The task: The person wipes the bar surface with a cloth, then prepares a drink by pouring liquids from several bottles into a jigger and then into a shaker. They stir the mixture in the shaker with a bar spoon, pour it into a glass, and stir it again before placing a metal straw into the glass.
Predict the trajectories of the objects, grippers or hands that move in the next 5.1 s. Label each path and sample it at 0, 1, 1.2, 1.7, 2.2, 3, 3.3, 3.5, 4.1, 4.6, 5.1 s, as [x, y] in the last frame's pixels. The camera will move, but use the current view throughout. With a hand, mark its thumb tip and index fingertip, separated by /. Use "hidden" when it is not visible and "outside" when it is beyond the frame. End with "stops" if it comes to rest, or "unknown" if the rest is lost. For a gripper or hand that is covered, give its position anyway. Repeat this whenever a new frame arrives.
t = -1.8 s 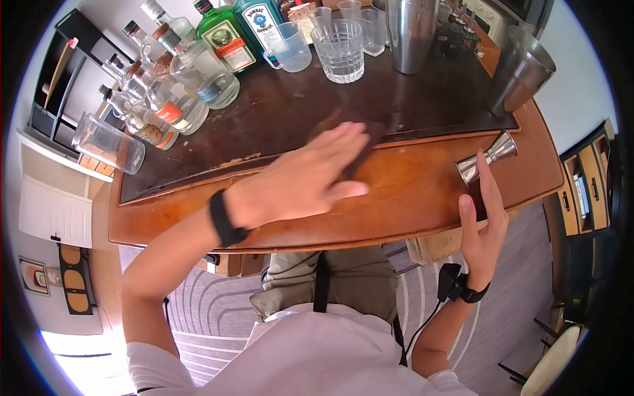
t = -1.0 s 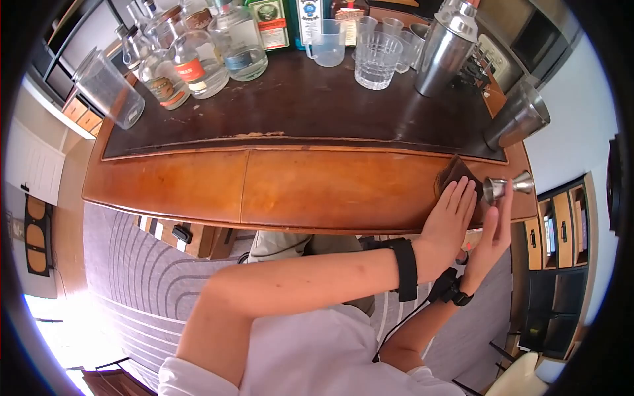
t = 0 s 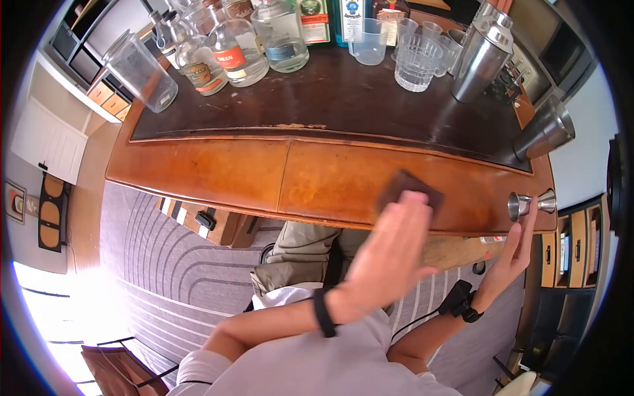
dark brown folded cloth: [410, 196] [141, 156] [212, 153] [158, 159] [175, 137] [194, 109] [166, 110] [175, 107] [241, 109] [305, 82] [336, 71]
steel double-ended jigger: [532, 204] [506, 186] [503, 183] [501, 182] [501, 185] [502, 189] [503, 194] [497, 190] stops
left hand: [431, 276]/[421, 208] [141, 164]/[139, 150] [231, 185]/[217, 151] [164, 175]/[158, 157] [180, 155]/[177, 135] [201, 119]/[197, 104] [174, 117]/[173, 111] [182, 110]/[183, 104] [241, 125]/[247, 103] [338, 89]/[314, 88] [340, 73]/[322, 69]
right hand: [520, 224]/[534, 200] [492, 206]/[505, 182] [487, 204]/[500, 179] [487, 204]/[498, 178] [488, 205]/[499, 180] [488, 210]/[499, 186] [490, 213]/[499, 190] [486, 212]/[493, 188] [483, 213]/[489, 188] stops

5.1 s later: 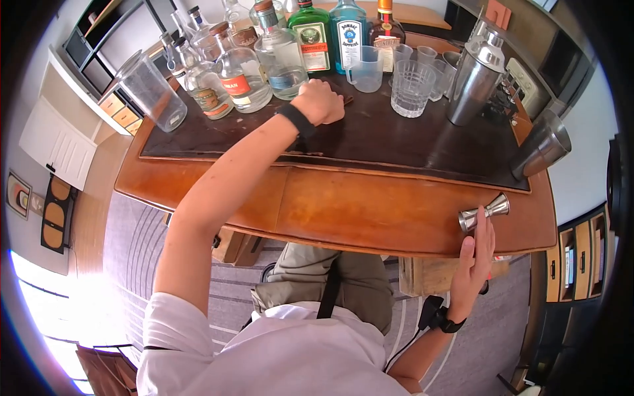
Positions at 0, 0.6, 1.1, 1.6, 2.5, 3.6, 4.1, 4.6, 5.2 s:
dark brown folded cloth: [335, 99] [343, 134] [357, 145] stops
steel double-ended jigger: [483, 213] [486, 199] [469, 186] [462, 185] [461, 185] [447, 190] [442, 192] stops
left hand: [339, 101]/[322, 96] [341, 151]/[343, 136] [411, 224]/[434, 204] [392, 246]/[431, 230] [393, 251]/[430, 231] [399, 274]/[421, 260] [404, 285]/[419, 268] [400, 287]/[416, 273] [399, 288]/[416, 270]
right hand: [471, 237]/[479, 211] [452, 230]/[480, 197] [433, 224]/[462, 183] [428, 227]/[454, 182] [422, 232]/[454, 182] [410, 263]/[442, 190] [405, 277]/[443, 186] [406, 276]/[441, 186] [400, 279]/[437, 188]

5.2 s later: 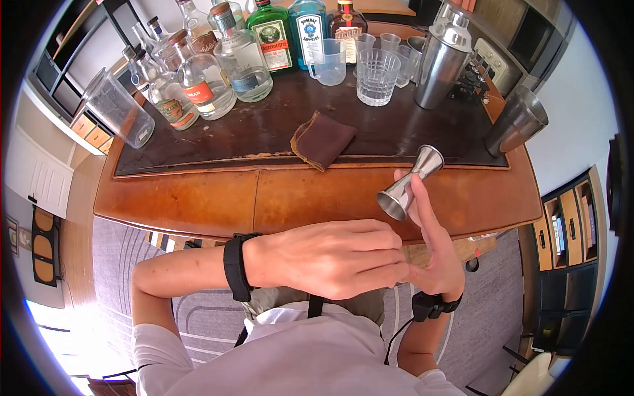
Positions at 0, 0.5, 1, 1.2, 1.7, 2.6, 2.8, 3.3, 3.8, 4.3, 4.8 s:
dark brown folded cloth: [322, 140] [330, 134] [416, 141] [457, 148] [477, 204] [460, 208] [494, 195] [432, 199] [230, 202] [196, 188] [258, 181]
steel double-ended jigger: [412, 180] [455, 177] [508, 205] [518, 211] [542, 233] [538, 242] [544, 242] [537, 225] [465, 161] [400, 115] [307, 135]
left hand: [384, 281]/[398, 262] [355, 185]/[342, 137] [433, 206]/[426, 152] [471, 202]/[465, 154] [461, 267]/[477, 217] [443, 278]/[469, 219] [491, 253]/[506, 202] [434, 265]/[448, 206] [244, 245]/[237, 193] [225, 224]/[203, 178] [284, 222]/[250, 155]
right hand: [384, 271]/[410, 175] [425, 235]/[458, 174] [480, 236]/[512, 200] [490, 240]/[520, 208] [516, 252]/[544, 231] [514, 261]/[541, 243] [520, 260]/[546, 240] [512, 245]/[538, 221] [436, 211]/[460, 157] [387, 154]/[403, 97] [284, 134]/[303, 122]

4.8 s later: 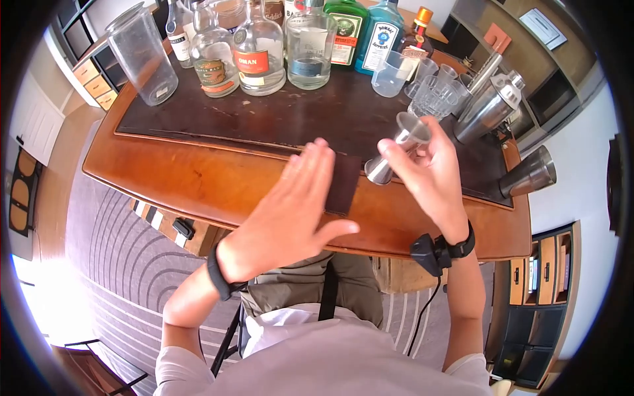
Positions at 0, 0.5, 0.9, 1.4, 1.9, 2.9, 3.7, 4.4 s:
dark brown folded cloth: [332, 181] [325, 181] [325, 181] [329, 178] [332, 177] [289, 123] [299, 136] [298, 121]
steel double-ended jigger: [396, 148] [343, 166] [365, 143] [357, 76] [352, 81] stops
left hand: [351, 229]/[326, 150] [307, 225]/[284, 149] [316, 229]/[312, 166] [338, 254]/[340, 202] [356, 252]/[346, 190] [301, 153]/[286, 121] [319, 177]/[306, 130] [328, 148]/[308, 108]
right hand: [382, 143]/[395, 135] [331, 177]/[346, 158] [349, 146]/[362, 142] [350, 79]/[356, 87] [359, 95]/[378, 112] [438, 135]/[435, 135] [445, 127]/[441, 129] [445, 130]/[442, 132]

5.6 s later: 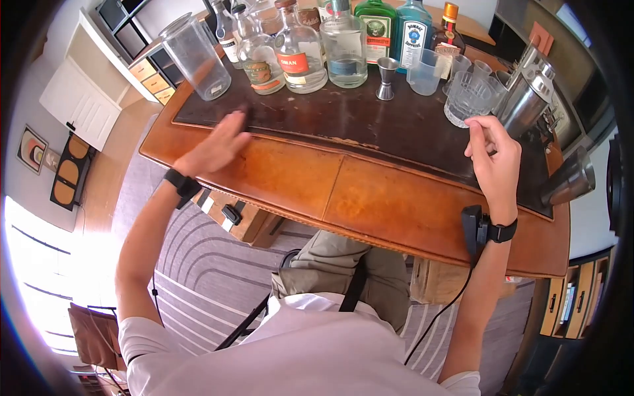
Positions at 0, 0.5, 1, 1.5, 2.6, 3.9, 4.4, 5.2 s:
dark brown folded cloth: [236, 122] [296, 159] [159, 146] [275, 157] [204, 118] [188, 102] [183, 109] [183, 109]
left hand: [246, 135]/[241, 112] [309, 194]/[301, 149] [166, 152]/[162, 143] [284, 188]/[279, 150] [207, 132]/[206, 117] [200, 102]/[199, 92] [354, 292]/[357, 277] [356, 288]/[362, 275]
right hand: [472, 124]/[468, 124] [471, 125]/[466, 125] [473, 125]/[470, 125] [473, 125]/[470, 126] [467, 132]/[463, 129] [460, 133]/[458, 132] [459, 134]/[461, 136] [458, 133]/[461, 138]

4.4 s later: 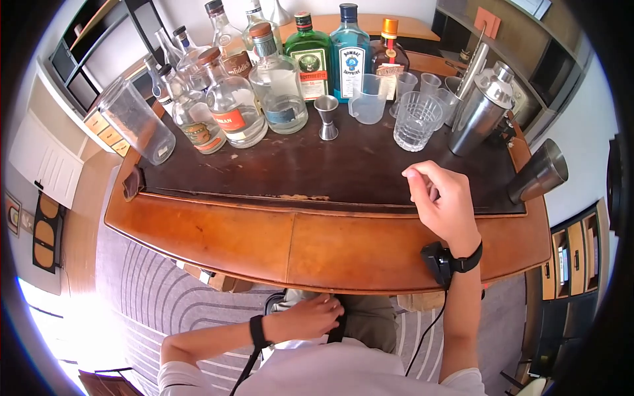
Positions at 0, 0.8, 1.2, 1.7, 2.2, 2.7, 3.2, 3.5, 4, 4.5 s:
left hand: [336, 331]/[336, 315] [339, 321]/[343, 307] [339, 329]/[344, 313] [342, 323]/[342, 319] [338, 317]/[342, 305] [335, 332]/[329, 327] [340, 339]/[331, 337] [338, 335]/[330, 333] [342, 311]/[345, 317] [252, 297]/[261, 306]

